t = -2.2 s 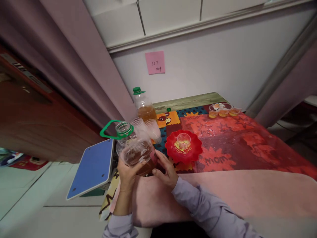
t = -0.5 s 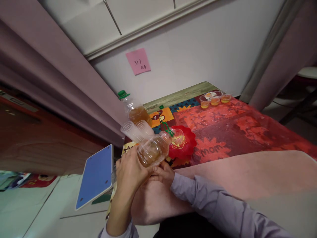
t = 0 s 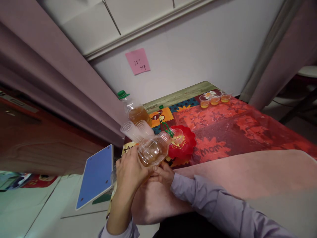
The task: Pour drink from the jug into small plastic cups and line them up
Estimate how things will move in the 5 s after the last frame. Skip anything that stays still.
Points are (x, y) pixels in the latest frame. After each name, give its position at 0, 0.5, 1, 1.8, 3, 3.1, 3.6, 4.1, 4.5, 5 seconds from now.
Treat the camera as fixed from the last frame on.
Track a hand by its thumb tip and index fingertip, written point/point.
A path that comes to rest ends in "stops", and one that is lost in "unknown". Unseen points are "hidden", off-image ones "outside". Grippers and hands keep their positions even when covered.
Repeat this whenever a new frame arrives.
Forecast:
open clear jug with green handle: (150, 153) (150, 152) (151, 152) (151, 151) (151, 151) (151, 151) (151, 152) (151, 151) (147, 147) (136, 150)
left hand: (153, 164)/(142, 149) (150, 163)/(141, 148) (150, 163)/(141, 148) (150, 163)/(141, 148) (151, 162)/(141, 149) (150, 162)/(141, 149) (150, 163)/(142, 149) (151, 163)/(141, 149) (151, 160)/(136, 145) (144, 159)/(130, 149)
right hand: (153, 168)/(149, 159) (153, 168)/(149, 160) (153, 167)/(149, 160) (153, 167)/(149, 160) (153, 167)/(149, 160) (153, 167)/(149, 160) (152, 167)/(149, 161) (152, 167)/(149, 160) (154, 167)/(152, 155) (153, 166)/(157, 174)

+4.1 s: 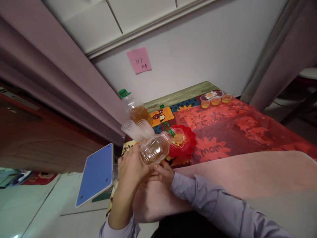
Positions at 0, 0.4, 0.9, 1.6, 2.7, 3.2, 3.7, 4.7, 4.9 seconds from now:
open clear jug with green handle: (152, 150) (147, 146) (136, 149) (137, 150) (135, 151) (135, 152) hidden hidden (139, 149)
small clear plastic cup: (179, 136) (179, 136) (179, 136) (178, 137) (194, 102) (196, 103) stops
left hand: (151, 161)/(142, 148) (151, 159)/(137, 144) (144, 158)/(131, 148) (143, 159)/(130, 149) (143, 159)/(140, 160) (143, 160)/(137, 155) unknown
right hand: (153, 166)/(149, 159) (154, 166)/(153, 154) (153, 165)/(157, 173) (173, 137)/(176, 129) (189, 101)/(195, 97) (190, 102)/(197, 100) (181, 100)/(185, 95) (147, 127)/(148, 128) (148, 127)/(148, 128)

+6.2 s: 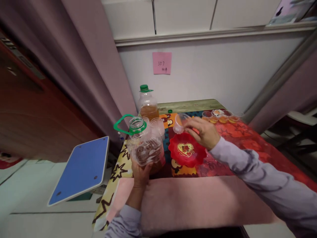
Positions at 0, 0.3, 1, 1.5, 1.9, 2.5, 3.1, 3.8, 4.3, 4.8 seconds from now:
open clear jug with green handle: (146, 147) (145, 146) (144, 148) (153, 148) (157, 152) (160, 152) (162, 151) stops
small clear plastic cup: (180, 123) (188, 143) stops
left hand: (151, 160)/(137, 147) (151, 159)/(138, 148) (153, 156)/(136, 142) (157, 161)/(139, 143) (162, 161)/(148, 143) (160, 161)/(150, 144) (159, 160)/(152, 144) (161, 159)/(153, 145) (163, 157)/(154, 146) (162, 159)/(154, 148)
right hand: (186, 128)/(183, 129) (191, 146)/(188, 147) (154, 168)/(159, 146) (163, 177)/(163, 148) (164, 172)/(160, 154) (164, 168)/(158, 154) stops

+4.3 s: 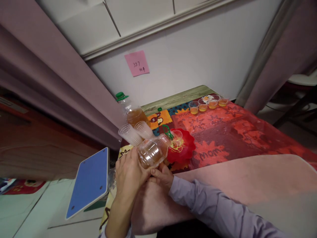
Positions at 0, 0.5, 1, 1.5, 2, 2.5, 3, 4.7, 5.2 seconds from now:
open clear jug with green handle: (150, 155) (149, 155) (150, 155) (150, 155) (150, 155) (150, 155) (135, 152) (130, 158) (131, 158)
small clear plastic cup: (177, 138) (177, 138) (177, 138) (177, 138) (177, 138) (177, 138) (177, 138) (178, 133) (187, 109)
left hand: (149, 161)/(140, 152) (149, 162)/(140, 154) (149, 162)/(139, 151) (149, 163)/(140, 152) (150, 163)/(139, 151) (149, 163)/(140, 151) (142, 161)/(125, 151) (139, 166)/(131, 159) (137, 167)/(130, 162)
right hand: (150, 171)/(149, 159) (150, 171)/(149, 160) (150, 172)/(148, 160) (150, 171)/(149, 160) (150, 171)/(149, 160) (150, 171)/(148, 159) (151, 172)/(152, 157) (172, 137)/(175, 128) (180, 109)/(185, 104)

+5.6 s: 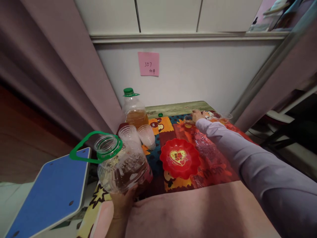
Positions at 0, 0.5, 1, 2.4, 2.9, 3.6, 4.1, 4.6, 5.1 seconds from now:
open clear jug with green handle: (126, 166) (129, 166) (131, 164) (128, 165) (131, 164) (149, 172) (150, 173) (152, 171) (153, 171)
small clear plastic cup: hidden hidden (148, 132) (182, 154) stops
right hand: (184, 120)/(189, 117) (149, 134)/(146, 130) (150, 136)/(150, 136) (183, 165)/(179, 157) (148, 206)/(145, 195) (157, 212)/(150, 175) (160, 194)/(149, 180) (163, 191)/(150, 182) (165, 190)/(149, 183)

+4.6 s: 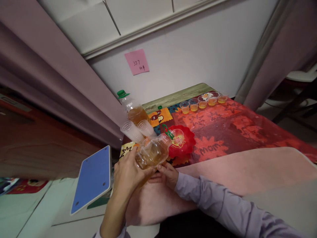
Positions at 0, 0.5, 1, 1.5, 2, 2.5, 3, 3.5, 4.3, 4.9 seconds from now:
open clear jug with green handle: (150, 154) (150, 154) (151, 153) (151, 153) (151, 153) (151, 154) (151, 154) (151, 154) (148, 153) (127, 157)
left hand: (150, 165)/(139, 146) (150, 165)/(138, 146) (150, 164)/(139, 146) (150, 165)/(140, 146) (150, 164)/(140, 146) (150, 165)/(140, 146) (150, 165)/(141, 147) (150, 166)/(140, 147) (150, 164)/(136, 146) (133, 165)/(119, 157)
right hand: (157, 167)/(151, 163) (158, 166)/(150, 164) (159, 165)/(150, 163) (159, 165)/(150, 163) (159, 165)/(150, 163) (158, 164)/(149, 164) (158, 165)/(149, 164) (158, 165)/(150, 164) (157, 168)/(152, 159) (154, 174)/(156, 179)

